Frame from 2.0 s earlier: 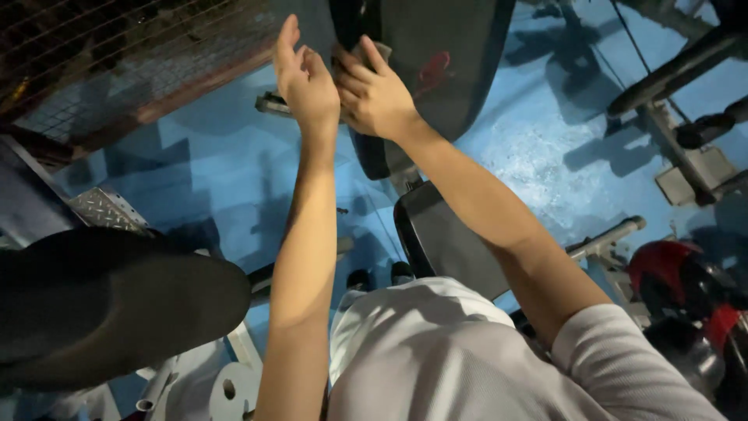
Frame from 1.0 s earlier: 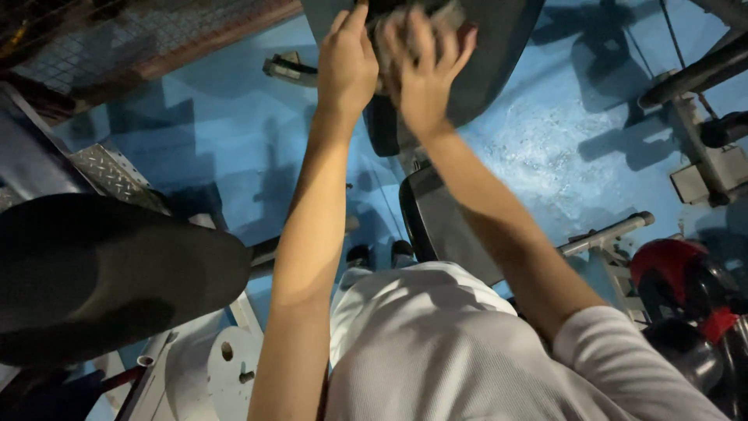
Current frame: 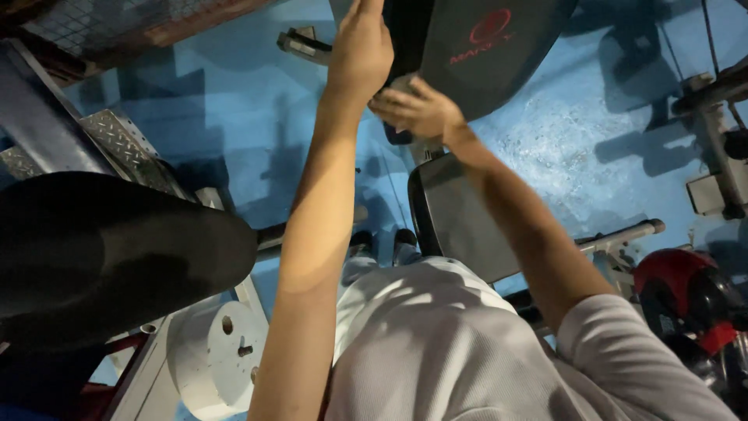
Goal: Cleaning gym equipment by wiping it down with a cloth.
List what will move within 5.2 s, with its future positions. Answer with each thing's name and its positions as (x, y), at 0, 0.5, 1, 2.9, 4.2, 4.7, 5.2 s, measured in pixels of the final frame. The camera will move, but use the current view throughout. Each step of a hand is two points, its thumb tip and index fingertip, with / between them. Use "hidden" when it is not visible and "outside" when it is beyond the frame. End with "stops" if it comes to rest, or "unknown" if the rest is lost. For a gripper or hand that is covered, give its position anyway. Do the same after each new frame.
gray-beige cleaning cloth: (401, 91) (427, 80) (436, 36) outside outside outside outside
left hand: (380, 24)/outside (394, 41)/(391, 18) (406, 53)/(402, 41) (442, 89)/(398, 41) (465, 120)/(437, 56) (463, 123)/(443, 58) (462, 130)/(441, 65)
right hand: (399, 115)/(371, 107) (391, 95)/(415, 66) (403, 54)/(415, 26) outside (485, 4)/outside outside outside

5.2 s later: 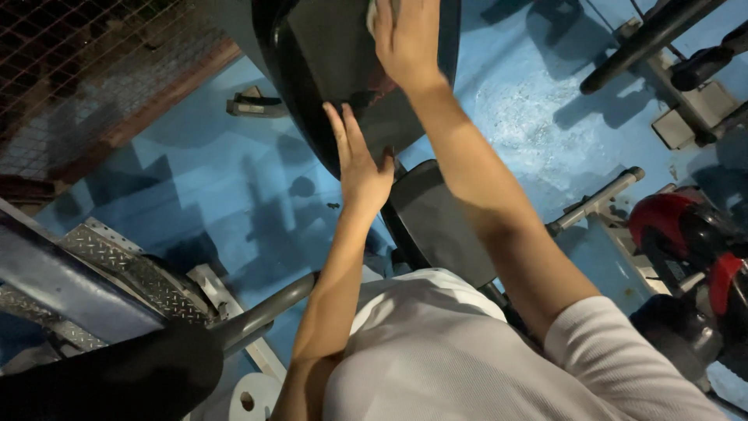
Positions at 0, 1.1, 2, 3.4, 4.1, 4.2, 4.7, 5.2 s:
gray-beige cleaning cloth: (379, 16) (349, 49) (359, 114) (343, 129) (310, 113) (309, 123) (322, 131) (347, 140)
left hand: (389, 155)/(344, 109) (366, 170)/(331, 150) (357, 180)/(322, 165) (355, 188)/(330, 177) (340, 176)/(313, 166) (342, 180)/(317, 168) (328, 182)/(316, 174) (343, 172)/(330, 162)
right hand: (380, 2)/outside (325, 68)/(358, 25) (349, 136)/(339, 115) (348, 153)/(320, 149) (297, 114)/(312, 108) (303, 135)/(288, 131) (317, 134)/(294, 129) (346, 149)/(352, 131)

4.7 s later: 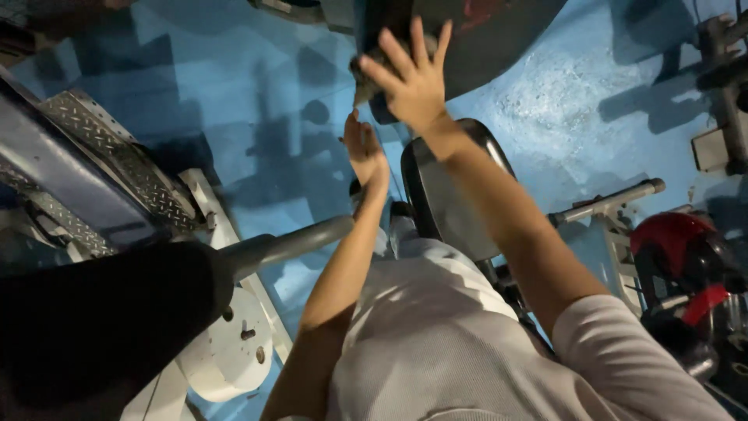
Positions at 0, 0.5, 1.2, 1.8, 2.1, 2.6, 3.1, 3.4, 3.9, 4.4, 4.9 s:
gray-beige cleaning cloth: (386, 68) (408, 89) (400, 122) (392, 120) (406, 133) (447, 91) (492, 89) (510, 90) (538, 53) (533, 102) (529, 112)
left hand: (367, 128)/(356, 113) (387, 122)/(376, 106) (378, 154)/(368, 136) (384, 131)/(368, 119) (376, 146)/(372, 141) (395, 146)/(407, 139) (418, 152)/(421, 144) (447, 141)/(447, 127) (441, 131)/(429, 119) (497, 129)/(482, 119) (513, 128)/(499, 115)
right hand: (377, 70)/(358, 54) (402, 98)/(419, 80) (405, 119)/(399, 104) (392, 112)/(404, 114) (401, 127)/(417, 120) (444, 103)/(466, 76) (477, 104)/(518, 76) (486, 110)/(533, 72) (518, 73)/(580, 24) (519, 121)/(564, 86) (519, 120)/(550, 98)

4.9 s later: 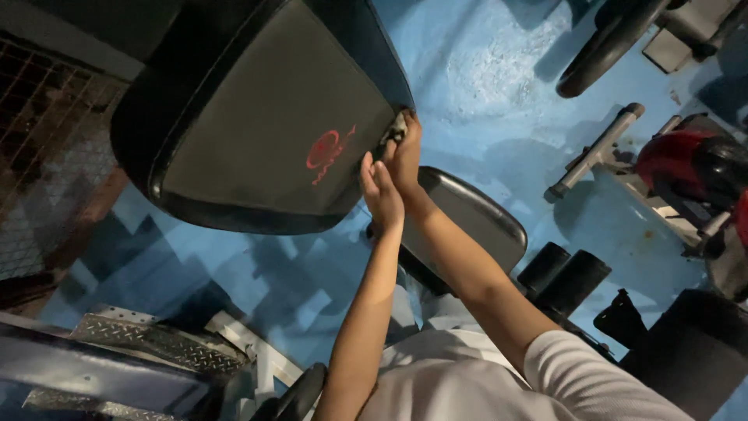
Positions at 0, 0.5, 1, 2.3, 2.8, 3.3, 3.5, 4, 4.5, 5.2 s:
gray-beige cleaning cloth: (395, 132) (403, 135) (401, 126) (411, 157) (408, 175) (406, 95) (397, 92) (365, 74) (362, 52) (324, 108)
left hand: (380, 163)/(369, 154) (374, 163)/(378, 156) (375, 168)/(392, 178) (402, 170)/(394, 177) (407, 167)/(401, 171) (399, 127)/(384, 98) (363, 127)/(345, 96) (352, 128)/(326, 91) (325, 139)/(307, 106) (337, 190)/(304, 154)
right hand: (393, 142)/(403, 111) (401, 143)/(420, 111) (400, 140)/(414, 98) (409, 161)/(419, 135) (413, 169)/(412, 164) (406, 114)/(390, 79) (395, 107)/(384, 78) (369, 92)/(362, 47) (360, 73)/(350, 40) (313, 142)/(296, 110)

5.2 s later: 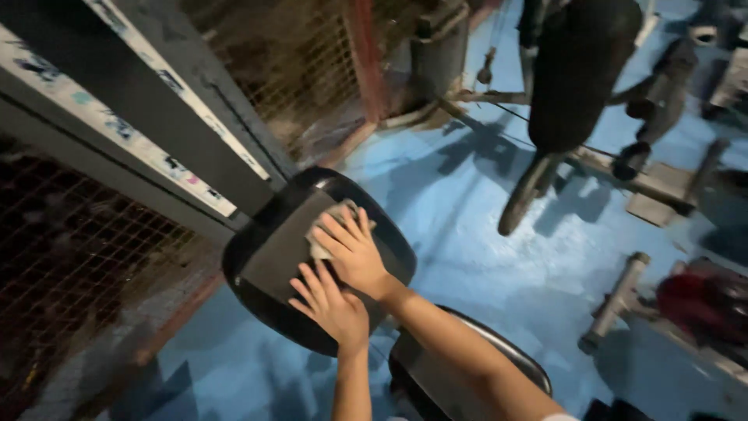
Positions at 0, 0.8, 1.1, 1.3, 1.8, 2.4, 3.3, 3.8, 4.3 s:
gray-beige cleaning cloth: (337, 229) (382, 324) (425, 358) (431, 381) (444, 381) (428, 336) (453, 350) (415, 341) (416, 367)
left hand: (344, 292)/(320, 263) (385, 346)/(375, 330) (424, 378)/(409, 359) (440, 397)/(420, 372) (443, 384)/(432, 366) (447, 352)/(446, 336) (469, 372)/(468, 351) (441, 360)/(428, 336) (440, 390)/(425, 360)
right hand: (327, 253)/(317, 230) (383, 343)/(385, 315) (426, 380)/(427, 355) (431, 401)/(439, 377) (459, 410)/(470, 384) (469, 398)/(494, 376) (469, 410)/(492, 376) (467, 419)/(485, 369) (466, 415)/(485, 368)

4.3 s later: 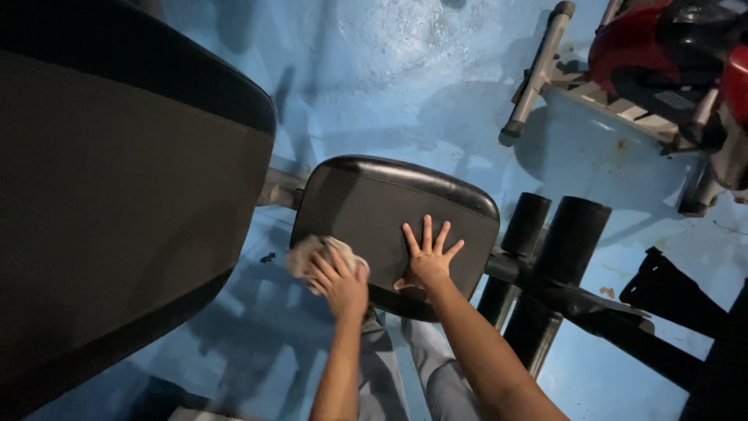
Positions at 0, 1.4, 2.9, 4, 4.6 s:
gray-beige cleaning cloth: (324, 261) (309, 239) (345, 215) (402, 172) (449, 180)
left hand: (363, 269)/(331, 249) (348, 244)/(312, 223) (381, 237)/(356, 205) (426, 197)/(420, 166) (467, 209)/(460, 170)
right hand: (397, 286)/(407, 225) (395, 289)/(407, 226) (397, 290)/(408, 230) (401, 285)/(406, 232) (408, 261)/(402, 228)

